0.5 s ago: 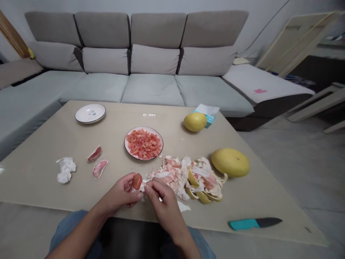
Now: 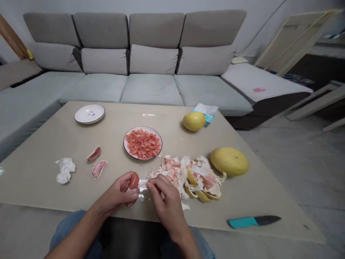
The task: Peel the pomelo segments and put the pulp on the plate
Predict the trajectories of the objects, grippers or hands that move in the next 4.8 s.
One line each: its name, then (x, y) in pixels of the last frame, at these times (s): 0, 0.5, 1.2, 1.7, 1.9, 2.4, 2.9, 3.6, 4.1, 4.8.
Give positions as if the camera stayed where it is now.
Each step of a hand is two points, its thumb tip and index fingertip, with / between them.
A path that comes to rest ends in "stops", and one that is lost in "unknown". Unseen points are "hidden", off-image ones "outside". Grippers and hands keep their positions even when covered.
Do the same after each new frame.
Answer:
pink pomelo segment: (134, 181) (135, 176) (132, 173) (130, 171) (131, 170) (129, 173) (132, 174) (139, 176) stops
left hand: (140, 193)/(134, 189) (135, 181)/(139, 170) (128, 169)/(133, 166) (126, 167)/(130, 166) (127, 167)/(129, 165) (126, 166)/(129, 167) (129, 168)/(132, 167) (142, 182)/(139, 171) (141, 182)/(139, 171) (143, 184)/(141, 173)
right hand: (150, 182)/(148, 192) (150, 181)/(146, 187) (154, 179)/(150, 186) (156, 179)/(151, 182) (151, 183)/(146, 187) (166, 177)/(163, 188) (158, 176)/(156, 179) (148, 181)/(144, 178) (150, 181)/(147, 185) (152, 182)/(150, 187)

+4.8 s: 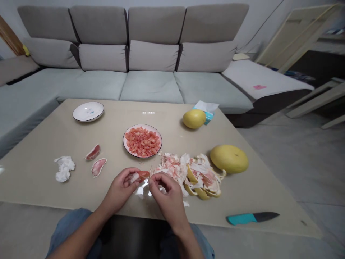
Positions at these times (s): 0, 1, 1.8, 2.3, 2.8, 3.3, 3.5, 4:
left hand: (143, 182)/(141, 171) (137, 178)/(140, 171) (142, 182)/(139, 171) (142, 182)/(138, 172) (142, 181)/(144, 173) (144, 183)/(141, 172) (144, 183)/(142, 173) (144, 181)/(146, 184)

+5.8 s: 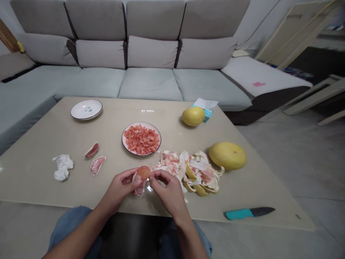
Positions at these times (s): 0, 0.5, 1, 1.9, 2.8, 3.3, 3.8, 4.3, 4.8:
pink pomelo segment: (141, 178) (138, 175) (130, 174) (134, 176) (131, 176) (133, 179) (135, 183) stops
left hand: (143, 179)/(145, 169) (138, 174)/(142, 170) (132, 172)/(136, 177) (136, 172)/(141, 171) (134, 173)/(137, 179) (133, 170)/(138, 179) stops
right hand: (151, 177)/(148, 178) (157, 175)/(152, 170) (170, 174)/(169, 160) (151, 176)/(147, 177) (156, 174)/(152, 166) (162, 176)/(157, 160) (159, 172)/(158, 160) (158, 175)/(157, 163) (156, 179)/(156, 166)

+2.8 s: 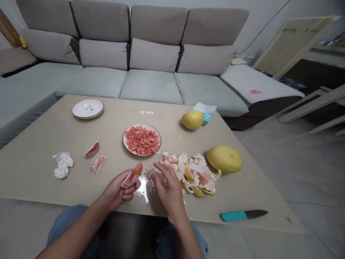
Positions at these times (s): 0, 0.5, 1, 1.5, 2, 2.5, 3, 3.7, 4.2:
pink pomelo segment: (132, 176) (134, 178) (135, 182) (135, 181) (134, 181) (131, 178) (130, 177) (126, 173) (131, 183)
left hand: (135, 172)/(138, 178) (134, 169)/(138, 179) (133, 168)/(138, 182) (133, 168)/(137, 182) (133, 168)/(137, 181) (132, 167)/(136, 178) (130, 166)/(133, 177) (125, 163)/(129, 174) (129, 165)/(136, 184)
right hand: (157, 174)/(153, 167) (162, 177)/(157, 161) (160, 173)/(158, 161) (159, 176)/(158, 164) (157, 179)/(157, 166) (162, 175)/(160, 166) (152, 155)/(148, 155) (166, 160)/(160, 157) (141, 183)/(138, 171)

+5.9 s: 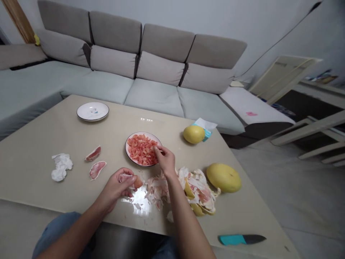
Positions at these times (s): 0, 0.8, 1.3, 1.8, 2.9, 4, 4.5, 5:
pink pomelo segment: (130, 181) (139, 198) (139, 188) (138, 190) (130, 183) (134, 186) stops
left hand: (137, 175)/(133, 176) (144, 185)/(144, 175) (148, 193)/(144, 174) (147, 198)/(142, 176) (138, 186)/(134, 169) (140, 189)/(138, 172) stops
right hand: (155, 146)/(154, 147) (158, 181)/(153, 180) (149, 192)/(147, 190) (149, 194)/(147, 194) (149, 173)/(146, 169) (146, 185)/(144, 188) (146, 186)/(145, 189) (147, 188)/(147, 191)

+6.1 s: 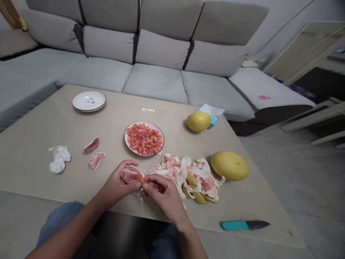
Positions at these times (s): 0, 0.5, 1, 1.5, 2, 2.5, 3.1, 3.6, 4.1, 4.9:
pink pomelo segment: (133, 176) (131, 172) (130, 173) (135, 175) (133, 172) (131, 170) (130, 167) (128, 166) (131, 171) (132, 174)
left hand: (141, 182)/(137, 166) (137, 173)/(137, 163) (139, 175)/(136, 164) (140, 178)/(138, 167) (138, 173)/(135, 163) (136, 169)/(133, 163) (135, 168)/(132, 163) (133, 167)/(130, 163) (135, 171)/(132, 167) (137, 175)/(135, 169)
right hand: (142, 184)/(141, 183) (151, 156)/(150, 156) (142, 175)/(141, 170) (143, 174)/(143, 177) (148, 169)/(148, 170) (162, 152)/(161, 150) (174, 144)/(171, 141) (173, 141)/(173, 139) (162, 134)/(163, 131) (139, 180)/(141, 174)

